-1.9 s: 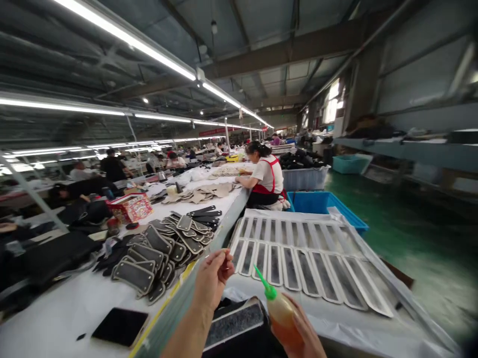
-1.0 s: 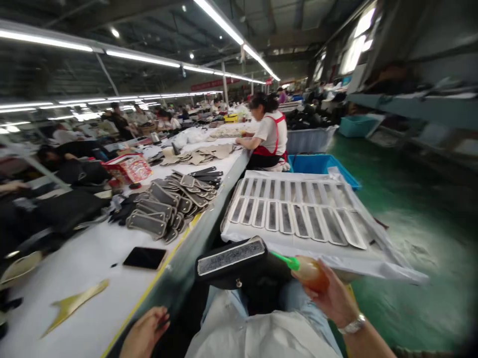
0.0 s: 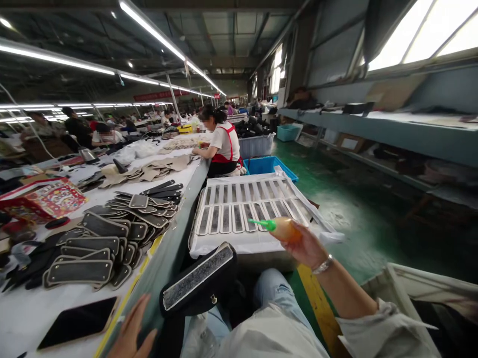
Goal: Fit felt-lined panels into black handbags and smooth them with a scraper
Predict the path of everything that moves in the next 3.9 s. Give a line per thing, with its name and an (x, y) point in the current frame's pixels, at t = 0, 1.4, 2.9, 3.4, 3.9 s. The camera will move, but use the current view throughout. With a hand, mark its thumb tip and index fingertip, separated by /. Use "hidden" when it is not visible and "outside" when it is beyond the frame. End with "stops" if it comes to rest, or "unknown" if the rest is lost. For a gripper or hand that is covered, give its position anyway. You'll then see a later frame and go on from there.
amber glue bottle with green nozzle: (285, 230) (242, 215) (262, 237) (257, 225) (262, 231)
black handbag with gold clasp and beige flap: (202, 287) (172, 282) (201, 267) hidden hidden
left hand: (164, 324)/(159, 292) (173, 303)/(153, 278) (181, 292)/(171, 272) unknown
right hand: (289, 223)/(282, 220) (244, 205)/(241, 204) (265, 229)/(261, 231) (259, 226)/(255, 224) (259, 235)/(265, 229)

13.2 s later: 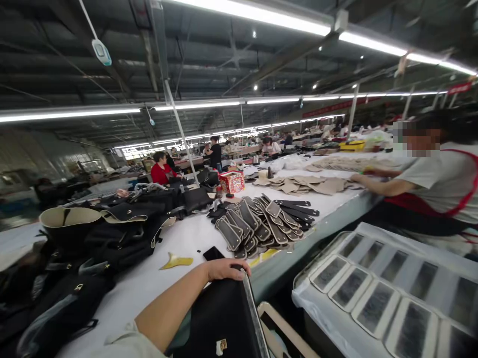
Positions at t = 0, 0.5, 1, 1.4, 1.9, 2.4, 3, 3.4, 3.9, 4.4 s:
black handbag with gold clasp and beige flap: (222, 320) (220, 323) (221, 350) (216, 357) (212, 353) (213, 356) (215, 357) stops
left hand: (245, 280)/(252, 277) (241, 284)/(250, 279) (236, 288)/(247, 282) (227, 291)/(242, 280) (225, 284)/(233, 279) (225, 285)/(233, 281) (228, 286)/(234, 284) stops

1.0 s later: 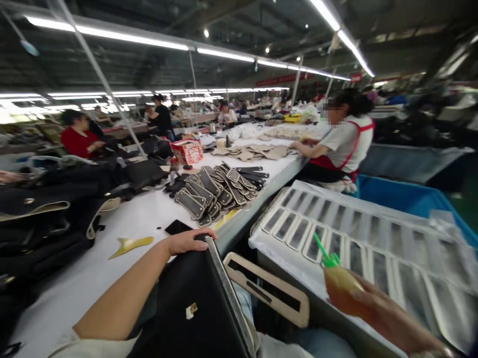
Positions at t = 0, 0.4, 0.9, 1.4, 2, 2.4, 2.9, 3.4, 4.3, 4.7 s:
amber glue bottle with green nozzle: (344, 288) (324, 297) (288, 288) (274, 296) (266, 302) (268, 299) (261, 306) (259, 305) (258, 308) (261, 311)
black handbag with gold clasp and beige flap: (202, 301) (198, 309) (193, 306) (194, 308) (196, 308) stops
left hand: (210, 249)/(219, 241) (201, 253)/(214, 241) (198, 249)/(205, 243) (198, 249)/(205, 244) (201, 249)/(206, 247) stops
right hand: (349, 283)/(324, 270) (327, 313)/(316, 267) (288, 305)/(283, 262) (273, 325)/(261, 270) (266, 326)/(250, 282) (267, 324)/(252, 277) (262, 326)/(245, 286) (262, 326)/(242, 287) (262, 328)/(242, 292) (268, 331)/(245, 294)

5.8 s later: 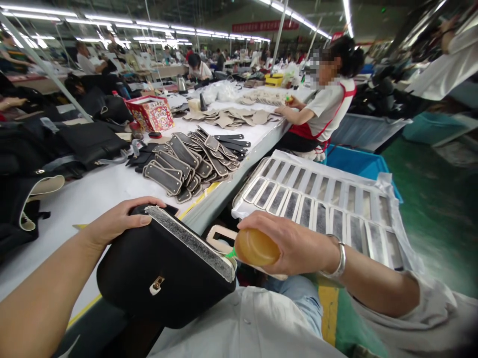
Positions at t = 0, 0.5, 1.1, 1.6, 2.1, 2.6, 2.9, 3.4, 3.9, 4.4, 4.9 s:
amber glue bottle with green nozzle: (256, 247) (257, 246) (257, 245) (252, 246) (258, 241) (264, 221) (261, 222) (261, 216) (255, 217) (250, 214) (246, 214)
black handbag with gold clasp and beige flap: (166, 268) (170, 264) (169, 259) (167, 260) (167, 253) (164, 244) (165, 244) (173, 243) (171, 241) (172, 242) (168, 240)
left hand: (154, 216)/(163, 206) (163, 211)/(170, 203) (164, 206)/(172, 200) (164, 202)/(172, 198) (162, 197)/(169, 194) (161, 211)/(163, 190) (162, 217)/(165, 189) (172, 235)/(176, 196) (172, 235)/(175, 196) (172, 241)/(176, 198) (168, 240)/(175, 198)
right hand: (259, 265)/(239, 231) (261, 265)/(239, 231) (262, 264)/(238, 230) (259, 263)/(232, 230) (259, 258)/(240, 227) (261, 232)/(256, 202) (258, 233)/(252, 203) (259, 225)/(254, 198) (251, 229)/(248, 201) (245, 225)/(244, 199) (242, 224)/(240, 199)

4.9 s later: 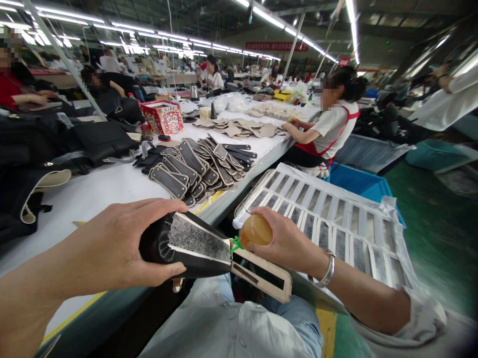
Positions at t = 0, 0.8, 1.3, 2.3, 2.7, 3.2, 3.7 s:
amber glue bottle with green nozzle: (255, 232) (247, 224) (251, 206) (264, 210) (281, 214) (285, 233) (272, 238)
black handbag with gold clasp and beige flap: (178, 256) (178, 247) (176, 241) (172, 257) (165, 260) (169, 257) (172, 252)
left hand: (178, 256)/(188, 210) (188, 244)/(182, 199) (191, 241)/(181, 197) (177, 232)/(168, 195) (167, 216)/(164, 193) (153, 216)/(151, 197) (154, 236)/(144, 203)
right hand: (250, 242)/(250, 215) (241, 231)/(244, 211) (246, 214)/(251, 198) (256, 217)/(262, 194) (274, 223)/(275, 194) (284, 236)/(294, 216) (269, 242)/(278, 218)

